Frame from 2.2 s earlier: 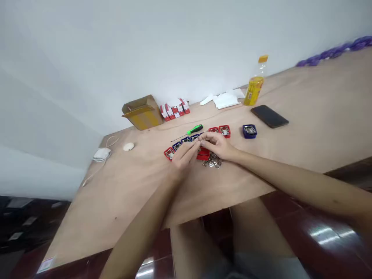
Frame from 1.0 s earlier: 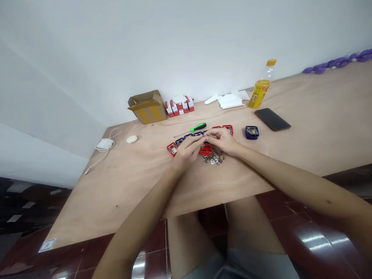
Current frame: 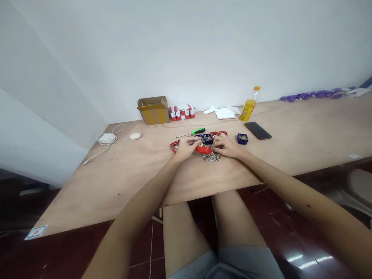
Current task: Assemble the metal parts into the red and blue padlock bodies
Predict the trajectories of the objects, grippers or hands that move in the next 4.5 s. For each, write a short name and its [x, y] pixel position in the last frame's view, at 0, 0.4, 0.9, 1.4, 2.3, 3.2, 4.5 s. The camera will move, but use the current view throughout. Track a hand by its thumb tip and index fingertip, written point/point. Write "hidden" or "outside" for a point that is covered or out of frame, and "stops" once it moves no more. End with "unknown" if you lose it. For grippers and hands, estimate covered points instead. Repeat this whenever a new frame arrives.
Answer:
left hand: [204, 141]/[202, 139] [206, 144]/[204, 141] [204, 141]/[202, 138] [206, 149]/[205, 145] [205, 144]/[203, 142] stops
right hand: [210, 149]/[209, 151] [214, 146]/[209, 149] [215, 148]/[209, 149] [214, 149]/[212, 150] [204, 136]/[203, 133] [207, 146]/[203, 147] [207, 144]/[203, 145]

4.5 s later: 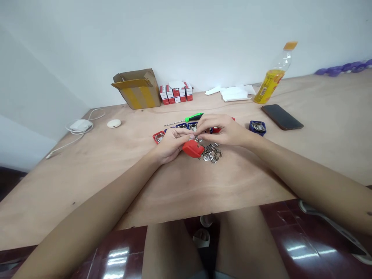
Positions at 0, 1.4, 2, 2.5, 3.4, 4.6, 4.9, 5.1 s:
red padlock body: [193, 149] [186, 145] [187, 147] [186, 147] [201, 143] [192, 133] stops
left hand: [197, 135]/[196, 134] [193, 131]/[195, 131] [193, 134]/[193, 133] [194, 136]/[194, 133] [195, 131]/[195, 124] [186, 123]/[185, 116] [187, 126]/[187, 118] [197, 135]/[191, 114]
right hand: [200, 136]/[195, 138] [198, 135]/[189, 130] [199, 136]/[191, 133] [199, 138]/[189, 134] [197, 134]/[196, 130] [197, 143]/[195, 128] [200, 136]/[197, 133] [199, 134]/[196, 132]

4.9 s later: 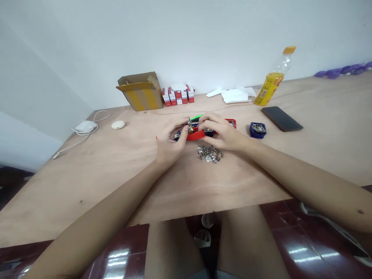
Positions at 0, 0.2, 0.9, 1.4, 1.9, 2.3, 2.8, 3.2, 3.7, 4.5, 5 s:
red padlock body: [195, 133] [195, 131] [196, 131] [195, 133] [195, 133] [195, 130] [196, 128] [199, 129] [198, 139] [247, 125] [249, 125]
left hand: [190, 128]/[190, 120] [199, 136]/[193, 116] [193, 135]/[199, 124] [190, 136]/[199, 127] [191, 137]/[201, 132] [197, 136]/[195, 119] [197, 137]/[196, 120] [199, 136]/[195, 119] [199, 140]/[198, 126] [187, 130]/[174, 144] [146, 114]/[148, 131]
right hand: [202, 137]/[199, 134] [201, 135]/[199, 134] [201, 137]/[197, 128] [201, 135]/[198, 126] [201, 136]/[204, 133] [203, 134]/[204, 130] [202, 139]/[197, 128] [200, 142]/[196, 117] [198, 151]/[195, 127] [234, 132]/[240, 123] [236, 126]/[241, 124]

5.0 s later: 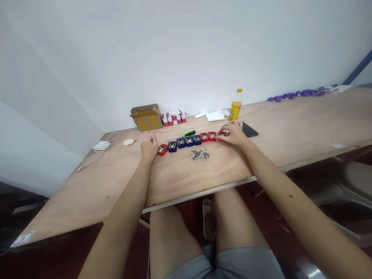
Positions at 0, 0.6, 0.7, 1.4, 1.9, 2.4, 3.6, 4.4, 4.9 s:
red padlock body: [212, 136] [212, 136] [212, 135] [196, 140] [194, 142] [194, 143] [196, 143] [194, 148] [188, 146]
left hand: [154, 132]/[155, 143] [159, 133]/[158, 145] [162, 133]/[160, 145] [192, 145]/[193, 134] [189, 147]/[195, 134] [191, 145]/[195, 131] [194, 143]/[198, 137] [192, 139]/[195, 138] [186, 137]/[188, 137]
right hand: [216, 136]/[220, 135] [209, 140]/[210, 134] [209, 140]/[209, 133] [195, 147]/[192, 138] [196, 147]/[190, 137] [197, 146]/[190, 134] [200, 140]/[197, 142] [201, 137]/[195, 137] [206, 151]/[204, 152]

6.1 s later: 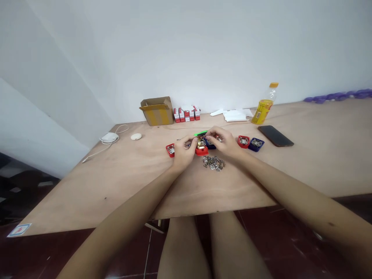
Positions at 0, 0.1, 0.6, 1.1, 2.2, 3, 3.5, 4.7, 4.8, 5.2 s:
red padlock body: [202, 149] [200, 148] [206, 155] [206, 156] [200, 149] [200, 151] [200, 150] [203, 156] stops
left hand: [199, 137]/[199, 138] [199, 137]/[199, 138] [203, 141]/[206, 141] [204, 142]/[207, 143] [196, 137]/[197, 137] [197, 137]/[199, 139] [198, 138]/[199, 139] [202, 142]/[204, 142] stops
right hand: [207, 135]/[206, 137] [208, 137]/[207, 138] [206, 142]/[204, 141] [205, 142]/[207, 144] [206, 155]/[206, 157] [208, 155]/[209, 156] [211, 152]/[211, 155] [210, 139]/[207, 141] stops

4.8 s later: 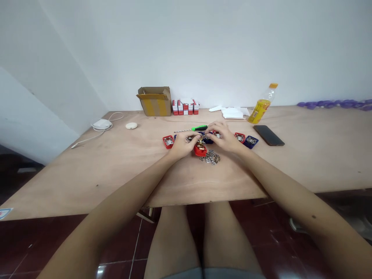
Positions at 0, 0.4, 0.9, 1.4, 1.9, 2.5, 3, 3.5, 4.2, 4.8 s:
red padlock body: [200, 150] [200, 151] [200, 150] [205, 144] [210, 137] [211, 141] [207, 149] [209, 150] [211, 152] [212, 150]
left hand: [201, 136]/[203, 137] [201, 136]/[203, 136] [200, 136]/[202, 136] [200, 135]/[203, 130] [205, 150]/[206, 151] [195, 133]/[196, 135] [201, 134]/[203, 135] [202, 135]/[204, 137] [204, 138]/[205, 139] [206, 141]/[205, 143]
right hand: [207, 135]/[204, 136] [206, 135]/[204, 136] [204, 139]/[203, 136] [207, 133]/[208, 132] [213, 126]/[216, 126] [210, 130]/[211, 128] [206, 138]/[206, 136] [206, 139]/[203, 133] [206, 140]/[202, 134] [206, 140]/[204, 138]

